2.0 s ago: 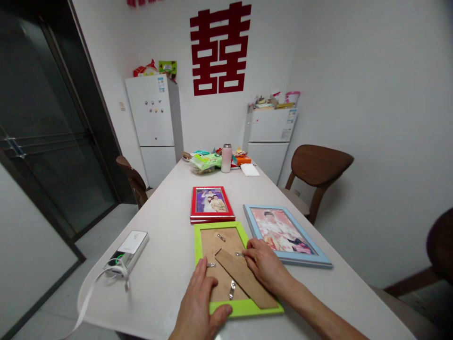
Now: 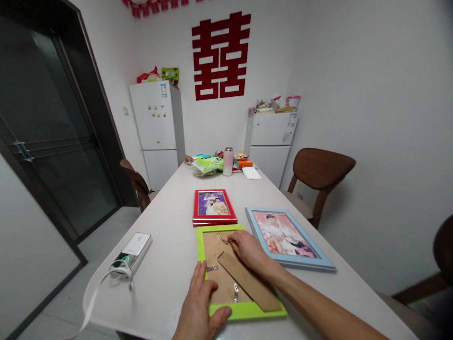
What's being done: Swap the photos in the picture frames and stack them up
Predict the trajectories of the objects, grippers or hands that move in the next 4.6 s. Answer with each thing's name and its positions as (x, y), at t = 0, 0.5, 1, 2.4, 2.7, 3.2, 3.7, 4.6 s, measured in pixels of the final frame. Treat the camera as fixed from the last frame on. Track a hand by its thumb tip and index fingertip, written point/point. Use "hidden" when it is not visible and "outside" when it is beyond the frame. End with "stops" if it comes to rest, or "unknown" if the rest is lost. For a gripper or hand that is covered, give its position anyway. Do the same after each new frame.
green picture frame: (236, 269) (235, 269) (236, 270) (265, 248) (290, 227) (283, 230) (286, 233) (286, 233)
red picture frame: (214, 205) (214, 205) (214, 205) (214, 205) (214, 205) (214, 205) (212, 209) (230, 279)
left hand: (224, 310)/(220, 292) (225, 311)/(220, 303) (224, 312)/(219, 301) (271, 275)/(254, 252) (272, 242)/(257, 224) (256, 245)/(247, 231) (209, 231)/(208, 230) (245, 324)/(262, 304)
right hand: (231, 242)/(227, 246) (218, 233)/(220, 235) (224, 237)/(222, 240) (268, 256)/(252, 241) (307, 226)/(303, 216) (289, 220)/(285, 211) (218, 228)/(213, 223) (251, 267)/(240, 243)

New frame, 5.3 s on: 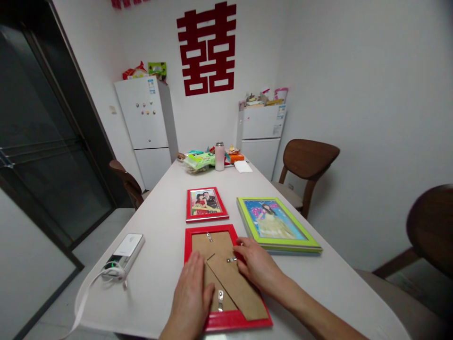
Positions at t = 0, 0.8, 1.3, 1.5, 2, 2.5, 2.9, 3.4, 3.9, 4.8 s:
red picture frame: (222, 274) (218, 275) (223, 276) (221, 276) (219, 277) (224, 277) (226, 277) (228, 271) (233, 268) (231, 273)
brown frame backing board: (222, 273) (214, 275) (215, 274) (212, 276) (211, 277) (209, 272) (177, 270) (155, 279) (132, 282) (132, 282)
purple wedding photo: hidden hidden hidden hidden hidden hidden (228, 265) (228, 269) (225, 261) (191, 272)
left hand: (208, 286)/(207, 258) (197, 277)/(190, 252) (196, 279)/(190, 252) (196, 277)/(190, 252) (195, 278)/(190, 252) (202, 272)/(194, 251) (171, 256)/(177, 258) (147, 266)/(152, 268) (224, 298)/(207, 253) (170, 295)/(167, 275)
right hand: (241, 261)/(233, 258) (197, 257)/(197, 262) (209, 240)/(207, 238) (213, 253)/(206, 243) (216, 293)/(211, 292) (230, 276)/(220, 256) (229, 264)/(225, 249) (252, 261)/(245, 237) (238, 250)/(247, 226) (250, 263)/(247, 247)

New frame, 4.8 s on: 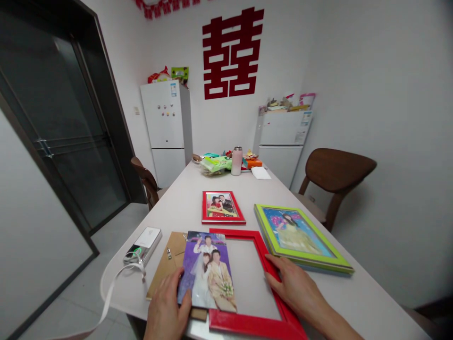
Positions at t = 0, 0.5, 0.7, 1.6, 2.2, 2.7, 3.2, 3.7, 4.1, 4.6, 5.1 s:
brown frame backing board: (172, 263) (172, 263) (172, 263) (172, 263) (172, 263) (176, 273) (176, 271) (188, 259) (252, 278) (255, 253) (274, 243)
purple wedding photo: (208, 270) (209, 270) (208, 269) (249, 269) (246, 274) stops
cream printed insert sheet: hidden hidden hidden hidden hidden hidden hidden (189, 301) (189, 301) (182, 264) (188, 250)
left hand: (188, 289)/(185, 270) (187, 290)/(186, 273) (200, 298)/(198, 272) (219, 276)/(213, 255) (226, 304)/(230, 276) (182, 300)/(181, 270) (165, 303)/(169, 275) (184, 282)/(176, 254) (239, 310)/(231, 271) (206, 291)/(196, 258) (182, 264)/(183, 264)
right hand: (270, 271)/(266, 255) (240, 267)/(236, 251) (226, 266)/(221, 252) (265, 257)/(255, 237) (257, 254)/(253, 249) (245, 258)/(247, 245) (182, 307)/(185, 264) (216, 278)/(205, 238) (272, 296)/(255, 272) (279, 283)/(266, 257) (296, 268)/(288, 251)

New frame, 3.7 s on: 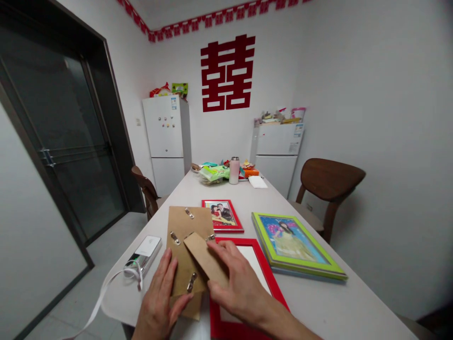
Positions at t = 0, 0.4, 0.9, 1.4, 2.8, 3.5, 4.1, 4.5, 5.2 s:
red picture frame: (246, 288) (246, 288) (246, 288) (246, 288) (246, 288) (245, 278) (246, 279) (244, 277) (242, 278)
brown frame backing board: (192, 253) (245, 275) (248, 254) (264, 246) (248, 272) (247, 267) (248, 269) (248, 266) (240, 269)
cream printed insert sheet: (190, 307) (190, 307) (183, 271) (188, 257) hidden hidden hidden hidden hidden
left hand: (184, 289)/(177, 261) (238, 319)/(229, 278) (205, 300)/(196, 266) (182, 271)/(183, 272) (223, 288)/(220, 267) outside/(237, 299) (251, 337)/(237, 303) (248, 335)/(237, 296) (242, 339)/(234, 313)
right hand: (215, 283)/(204, 244) (268, 302)/(253, 279) (275, 288)/(262, 264) (290, 273)/(282, 257) (269, 304)/(252, 289) (261, 276)/(253, 271) (263, 274)/(256, 275) (252, 312)/(240, 311) (228, 267)/(222, 267)

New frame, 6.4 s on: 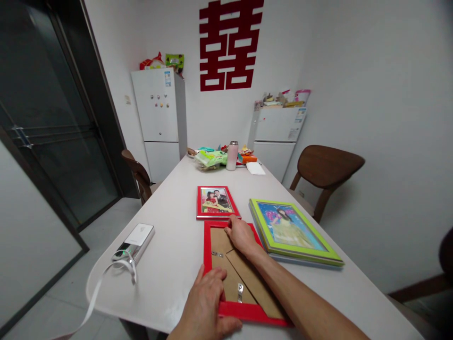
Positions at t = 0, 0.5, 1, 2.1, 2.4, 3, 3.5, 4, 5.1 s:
red picture frame: (242, 269) (241, 271) (259, 240) (296, 221) stops
red picture frame: (217, 201) (217, 201) (217, 201) (217, 201) (218, 202) (222, 256) (224, 253) (212, 242) (226, 252)
brown frame backing board: hidden hidden hidden hidden hidden hidden hidden (213, 240) (225, 250)
right hand: (227, 227)/(229, 225) (243, 225)/(240, 229) (261, 257)/(244, 257) (313, 217)/(309, 212) (270, 237)/(260, 224) (256, 257)/(249, 239) (262, 251)/(256, 231) (227, 275)/(220, 253) (241, 240)/(236, 245)

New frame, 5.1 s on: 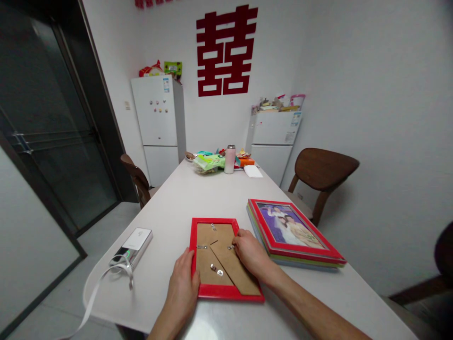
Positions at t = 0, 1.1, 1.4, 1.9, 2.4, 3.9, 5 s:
red picture frame: (223, 257) (225, 262) (226, 262) (226, 263) (233, 271) stops
brown frame backing board: (222, 255) (225, 261) (225, 261) (225, 259) (198, 250) (163, 260) (162, 260)
white backing paper: hidden hidden hidden hidden (223, 227) (212, 257) (233, 257)
left hand: (193, 270)/(195, 251) (194, 272)/(195, 252) (195, 271)/(195, 252) (196, 272)/(195, 253) (183, 256)/(187, 250) (146, 257)/(153, 256) (189, 268)/(189, 250)
right hand: (237, 244)/(234, 250) (215, 229)/(215, 232) (215, 230)/(212, 231) (227, 272)/(224, 255) (214, 261)/(209, 246) (230, 280)/(228, 287) (262, 271)/(258, 263)

